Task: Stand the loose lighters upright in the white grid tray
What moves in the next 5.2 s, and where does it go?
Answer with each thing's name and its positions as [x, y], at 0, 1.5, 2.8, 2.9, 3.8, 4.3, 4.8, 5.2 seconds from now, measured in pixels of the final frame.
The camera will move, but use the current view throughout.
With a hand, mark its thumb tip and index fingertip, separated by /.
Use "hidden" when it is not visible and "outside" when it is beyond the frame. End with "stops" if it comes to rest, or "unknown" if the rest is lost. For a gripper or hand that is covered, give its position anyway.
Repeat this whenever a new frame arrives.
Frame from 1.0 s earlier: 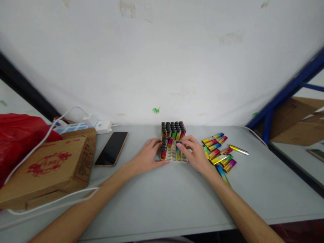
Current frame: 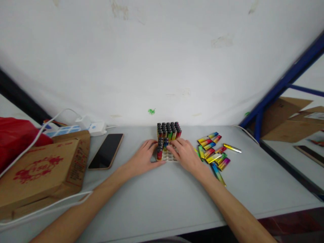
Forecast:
green and gold lighter: [201, 152] [187, 146] [170, 152] [170, 153] [166, 148] stops
green and gold lighter: [197, 153] [197, 153] [197, 153] [197, 153] [197, 153] [198, 154] [198, 155] [197, 140]
right hand: [169, 147]/[171, 147] [179, 142]/[183, 152] [169, 150]/[169, 152] [169, 151]/[169, 152] [165, 150]/[169, 150] [179, 145]/[180, 147] [192, 151]/[191, 146] [194, 136]/[194, 136]

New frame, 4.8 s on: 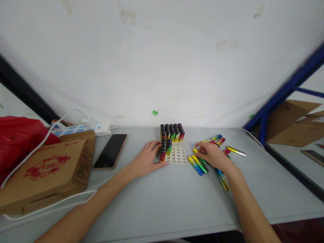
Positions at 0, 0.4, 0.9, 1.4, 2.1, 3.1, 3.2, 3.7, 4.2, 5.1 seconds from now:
green and gold lighter: [200, 157] [200, 142] [187, 143] [186, 148] [187, 151] [173, 152] [172, 152] [168, 152] stops
green and gold lighter: [200, 164] [200, 164] [200, 164] [200, 164] [200, 164] [200, 164] [200, 164] [200, 164] [200, 164] [194, 137]
right hand: [195, 152]/[193, 147] [197, 138]/[197, 138] [185, 144]/[185, 138] [179, 145]/[180, 150] [180, 149]/[185, 158] [174, 150]/[178, 158] [172, 152]/[176, 158] [178, 148]/[179, 152] [196, 160]/[194, 156] [199, 139]/[198, 135]

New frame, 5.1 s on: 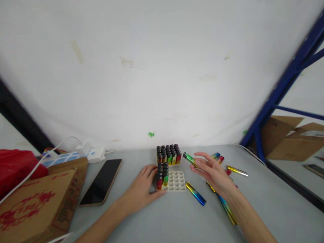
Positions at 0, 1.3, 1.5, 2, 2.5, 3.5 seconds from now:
green and gold lighter: [190, 159] [187, 175] [188, 176] [187, 177] [183, 179] [166, 179]
right hand: [196, 161]/[195, 157] [178, 173]/[186, 184] [179, 173]/[187, 184] [179, 175]/[186, 185] [175, 174]/[179, 183] [166, 183]/[172, 187]

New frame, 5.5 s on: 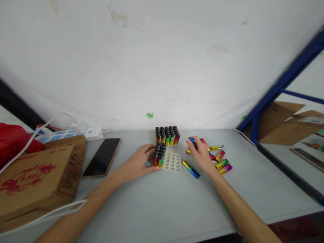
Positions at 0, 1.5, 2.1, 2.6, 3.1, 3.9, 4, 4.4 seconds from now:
blue and gold lighter: [193, 142] [174, 150] [168, 150] stops
blue and gold lighter: [191, 169] hidden hidden [192, 169] [191, 148] [190, 150] [191, 151] [187, 147]
right hand: [187, 141]/[187, 145] [175, 148]/[175, 153] [170, 155]/[168, 153] [187, 166]/[188, 163] [188, 148]/[186, 145] [189, 140]/[185, 145] [188, 140]/[184, 145] [182, 144]/[180, 150]

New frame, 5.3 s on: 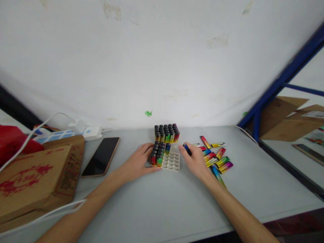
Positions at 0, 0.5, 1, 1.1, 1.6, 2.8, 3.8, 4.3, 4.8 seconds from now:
blue and gold lighter: [187, 149] [177, 157] [169, 152] stops
red and gold lighter: [205, 142] [205, 142] [205, 142] [205, 142] [205, 142] hidden [182, 154] [176, 154] [169, 156]
right hand: [178, 146]/[184, 156] [173, 150]/[177, 159] [169, 152]/[170, 156] [167, 153]/[169, 155] [179, 144]/[180, 151] unknown

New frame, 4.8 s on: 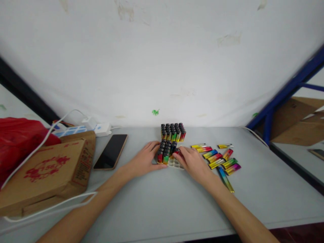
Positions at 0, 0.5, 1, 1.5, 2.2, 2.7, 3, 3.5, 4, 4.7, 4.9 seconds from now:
silver and gold lighter: [198, 146] [198, 146] [198, 146] [198, 144] [202, 140] [194, 145] [193, 150] [192, 151] [184, 150] [173, 155] [171, 156]
right hand: [173, 155]/[176, 156] [174, 155]/[176, 158] [192, 143]/[190, 145] [200, 145]/[197, 144] [195, 138]/[196, 142] [186, 143]/[194, 152] [186, 150]/[194, 157] [185, 149]/[194, 158] [182, 147]/[182, 154] [171, 158]/[176, 160] [173, 156]/[180, 161]

